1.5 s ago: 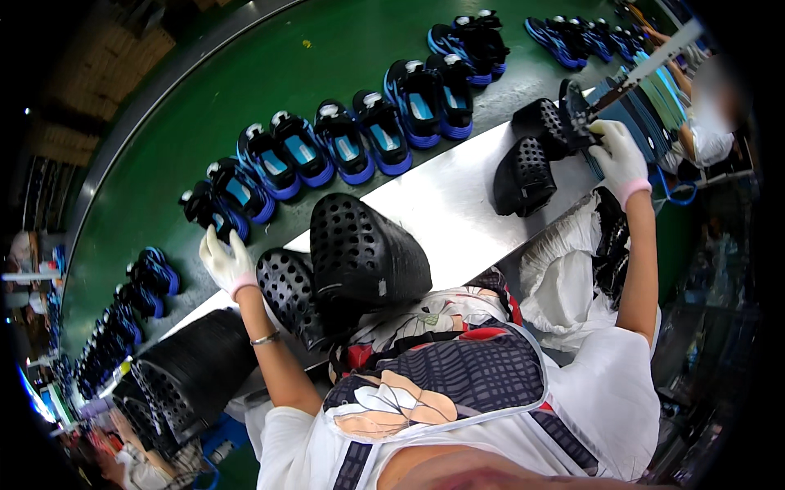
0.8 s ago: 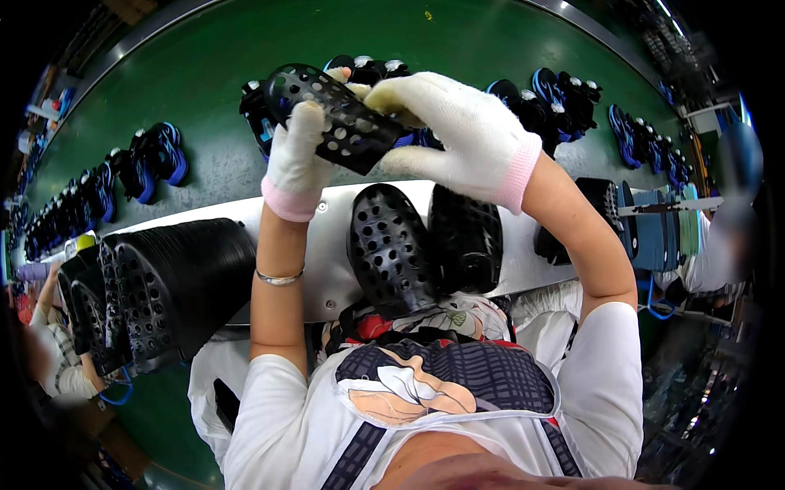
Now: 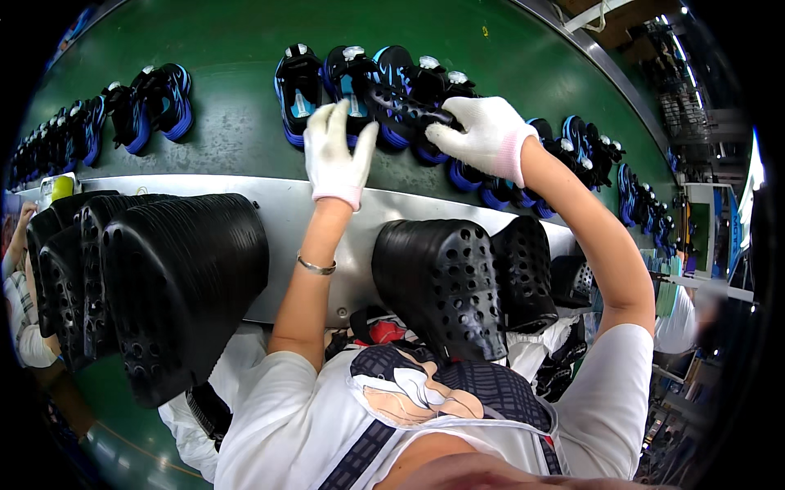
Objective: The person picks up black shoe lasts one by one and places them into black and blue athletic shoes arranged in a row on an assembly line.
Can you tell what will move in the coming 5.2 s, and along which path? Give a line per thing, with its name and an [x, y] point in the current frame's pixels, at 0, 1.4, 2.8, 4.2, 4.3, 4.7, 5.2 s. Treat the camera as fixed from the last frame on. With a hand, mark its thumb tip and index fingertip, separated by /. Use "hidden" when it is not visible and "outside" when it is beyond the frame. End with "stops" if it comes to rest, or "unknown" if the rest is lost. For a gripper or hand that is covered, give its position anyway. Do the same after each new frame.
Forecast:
black perforated shoe last: [407, 113] [342, 98] hidden hidden hidden hidden hidden
black perforated shoe last: hidden hidden hidden [581, 264] [590, 257] [583, 204] [474, 106]
black and blue athletic shoe: [350, 88] [338, 87] [313, 93] stops
black and blue athletic shoe: [392, 88] hidden [374, 86] [427, 131] stops
black and blue athletic shoe: [428, 98] hidden [424, 112] [452, 126] stops
black and blue athletic shoe: hidden hidden [507, 153] [491, 137] stops
left hand: [370, 128]/[348, 103] [357, 131]/[347, 114] [408, 139]/[412, 127] [407, 116]/[405, 103] [414, 110]/[411, 102] [514, 94]/[499, 89] [494, 69]/[498, 77]
right hand: [433, 131]/[457, 132] [359, 98]/[349, 85] [493, 161]/[497, 149] [570, 283]/[586, 270] [580, 285]/[596, 271] [578, 246]/[602, 214] [503, 153]/[501, 124]

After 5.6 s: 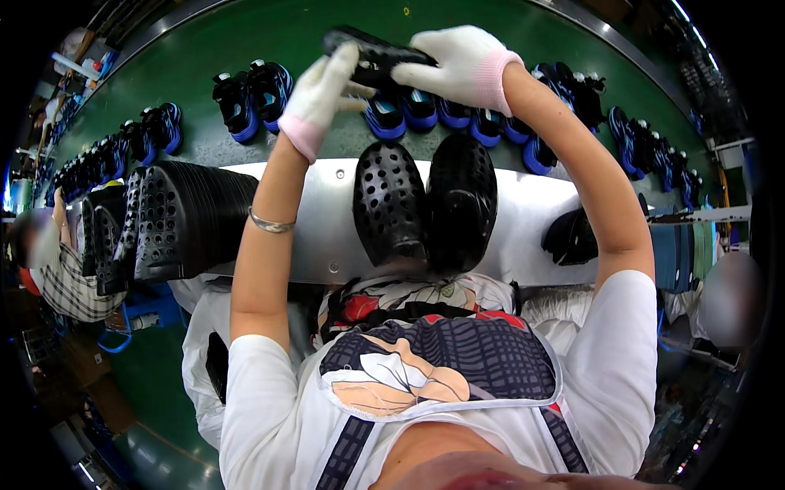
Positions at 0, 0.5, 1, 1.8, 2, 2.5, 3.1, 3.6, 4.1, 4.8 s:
black perforated shoe last: [378, 59] [390, 104] hidden hidden hidden hidden hidden hidden hidden hidden
black perforated shoe last: hidden hidden hidden hidden hidden [613, 209] [634, 219] [411, 75] [360, 85] [384, 97]
black and blue athletic shoe: [383, 108] [372, 104] [373, 105] [362, 103] [351, 100] [318, 103] [327, 104] [300, 100] stops
black and blue athletic shoe: [420, 104] [420, 104] [420, 104] [420, 104] [420, 104] [420, 104] [420, 104] hidden hidden [354, 91]
left hand: [348, 48]/[363, 58] [392, 143]/[392, 124] [411, 144]/[401, 134] [399, 141]/[388, 134] [381, 134]/[370, 126] [325, 125]/[317, 111] [327, 123]/[323, 105] [386, 44]/[429, 58] [340, 74]/[354, 66] [387, 125]/[381, 117]
right hand: [399, 77]/[429, 71] [411, 109]/[437, 99] [394, 112]/[393, 108] [375, 108]/[382, 108] [452, 97]/[457, 100] [627, 241]/[627, 234] [632, 248]/[638, 235] [467, 97]/[454, 67] [376, 101]/[405, 90] [397, 91]/[427, 98]

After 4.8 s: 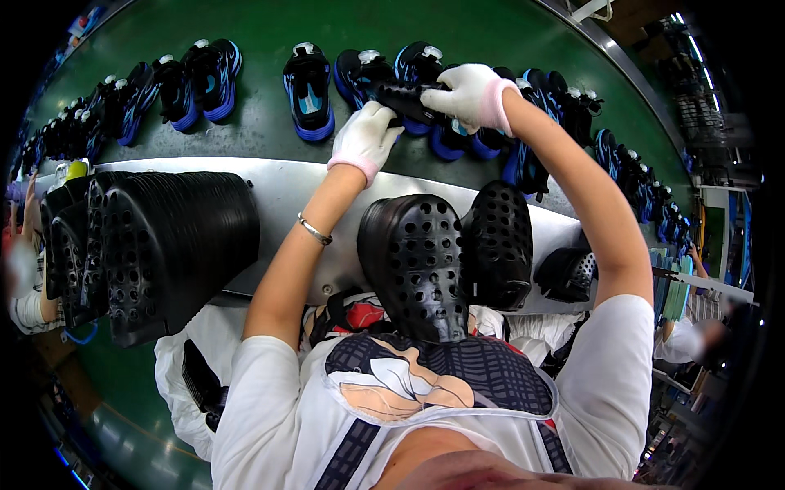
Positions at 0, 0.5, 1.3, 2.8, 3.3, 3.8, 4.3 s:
black perforated shoe last: [405, 100] [378, 94] hidden hidden hidden hidden hidden
black and blue athletic shoe: [365, 86] [363, 92] [355, 95] [284, 79] [282, 81] [268, 79] [264, 81]
left hand: [397, 129]/[392, 119] [394, 130]/[386, 122] [387, 142]/[378, 134] [295, 115]/[293, 85] [302, 115]/[299, 98] [293, 121]/[291, 105] [282, 99]/[241, 77]
right hand: [426, 100]/[451, 111] [386, 90]/[413, 92] [376, 109]/[373, 103] [584, 237]/[599, 217] [555, 276]/[573, 257] [578, 267]/[589, 241] [586, 268]/[597, 247]

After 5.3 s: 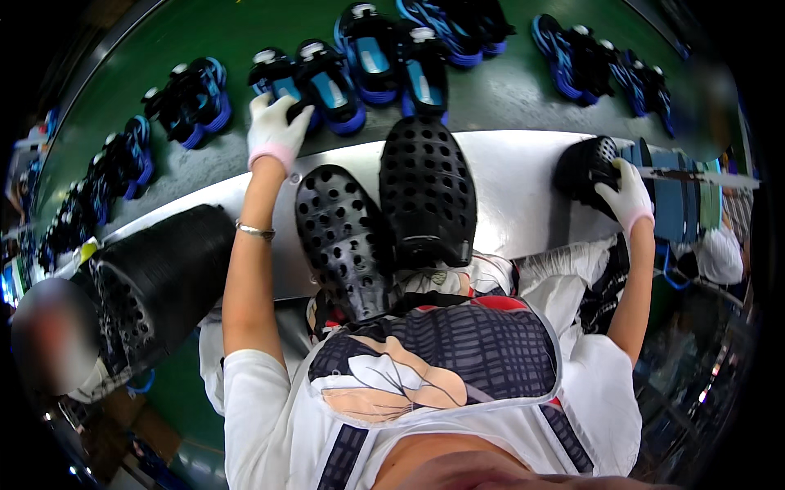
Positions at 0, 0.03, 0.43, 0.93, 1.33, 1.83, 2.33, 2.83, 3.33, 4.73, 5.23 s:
black perforated shoe last: [604, 165] [604, 165] [604, 165] [605, 164] [606, 163] [629, 160] [280, 80] [204, 138] [212, 122] [222, 125] hidden
black and blue athletic shoe: [280, 88] [271, 94] [262, 99] [259, 100] [255, 102] [247, 96] [247, 96] [247, 96] [243, 96] [221, 114] [216, 111]
left hand: [303, 114]/[287, 107] [301, 117]/[285, 109] [284, 131]/[272, 108] [277, 136]/[262, 108] [271, 136]/[258, 112] [246, 135]/[237, 120] [221, 52]/[284, 38] [181, 121]/[202, 107] [266, 130]/[245, 121] [261, 127]/[248, 124] [251, 129]/[235, 123]
right hand: [599, 182]/[612, 157] [599, 181]/[611, 157] [596, 180]/[611, 171] [591, 177]/[605, 162] [591, 175]/[603, 152] [608, 174]/[625, 151] [328, 89]/[303, 41] [237, 142]/[260, 109] [254, 105]/[275, 75] [237, 98]/[238, 96] [249, 67]/[263, 49]

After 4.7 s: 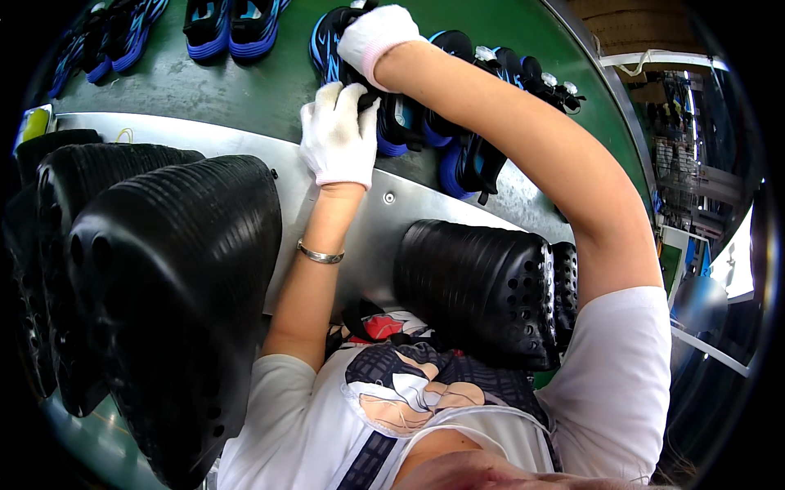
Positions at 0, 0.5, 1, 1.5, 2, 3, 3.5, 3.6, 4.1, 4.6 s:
black and blue athletic shoe: [395, 113] [395, 113] [395, 113] [357, 65] [429, 89] [416, 89] [397, 81] [394, 79] [384, 75] [379, 72]
black and blue athletic shoe: [444, 88] [444, 88] [444, 88] [402, 66] [461, 97] [418, 77] stops
black and blue athletic shoe: [472, 153] [472, 153] [472, 153] [436, 121] [499, 143] [471, 118] stops
left hand: [377, 106]/[366, 92] [357, 96]/[347, 77] [414, 135]/[426, 100] [406, 126]/[389, 105] [471, 149]/[461, 131] [431, 132]/[437, 102] [409, 117]/[403, 103] [403, 114]/[396, 99] [380, 104]/[377, 84] [380, 105]/[376, 78]
right hand: [369, 56]/[364, 51] [440, 57]/[450, 48] [486, 135]/[488, 112] [457, 137]/[462, 138] [524, 148]/[525, 150] [560, 288]/[567, 279] [550, 283]/[562, 275] [549, 282]/[561, 277] [579, 308]/[583, 304] [560, 311]/[569, 303]

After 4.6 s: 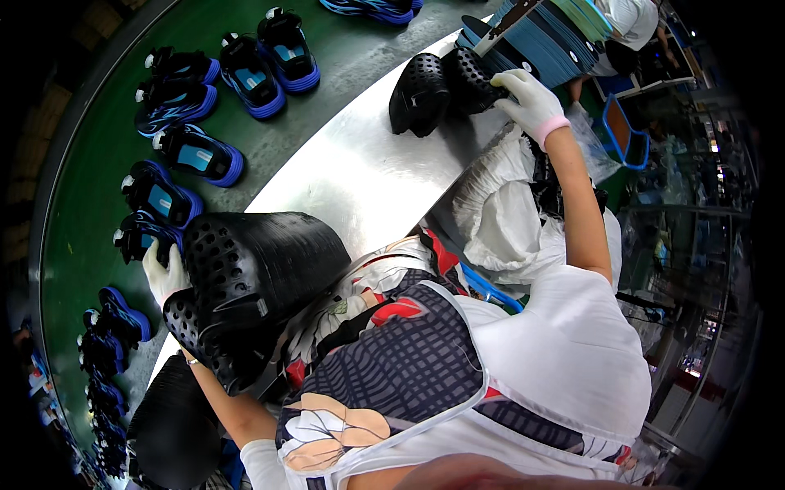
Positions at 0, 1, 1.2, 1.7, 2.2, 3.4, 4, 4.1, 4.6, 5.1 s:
black perforated shoe last: [476, 76] [108, 276] [98, 275] [117, 274] [130, 267] hidden hidden hidden hidden hidden
black and blue athletic shoe: [150, 239] hidden hidden [119, 296] [120, 272] [110, 288] [113, 296] [108, 301] stops
black and blue athletic shoe: [162, 195] [162, 195] [162, 195] [162, 195] [162, 195] [162, 195] [162, 195] [162, 195] [143, 240] [152, 246]
black and blue athletic shoe: [199, 154] [199, 154] [199, 154] [199, 154] [199, 154] [199, 154] [199, 154] [199, 154] [150, 201] [156, 207]
black and blue athletic shoe: [175, 105] [175, 105] [175, 105] [175, 105] [175, 105] [175, 105] [175, 105] [175, 105] [154, 149] [190, 153]
black and blue athletic shoe: [183, 67] [183, 67] [183, 67] [183, 67] [183, 67] [183, 67] [183, 67] [183, 67] [166, 111] [208, 115]
left hand: [170, 248]/[155, 241] [75, 270]/[91, 232] [83, 285]/[84, 251] [118, 289]/[122, 279] [164, 264]/[145, 263] [160, 269]/[147, 270] [159, 269]/[131, 278] [183, 243]/[145, 238] [156, 245]/[142, 247] [173, 234]/[165, 236]
right hand: [501, 101]/[496, 82] [133, 285]/[119, 262] [128, 290]/[135, 248] [121, 283]/[130, 249] [124, 267]/[136, 238] [139, 264]/[134, 259] [146, 118]/[157, 100] [159, 105]/[167, 88] [151, 144]/[151, 138] [212, 130]/[215, 125]

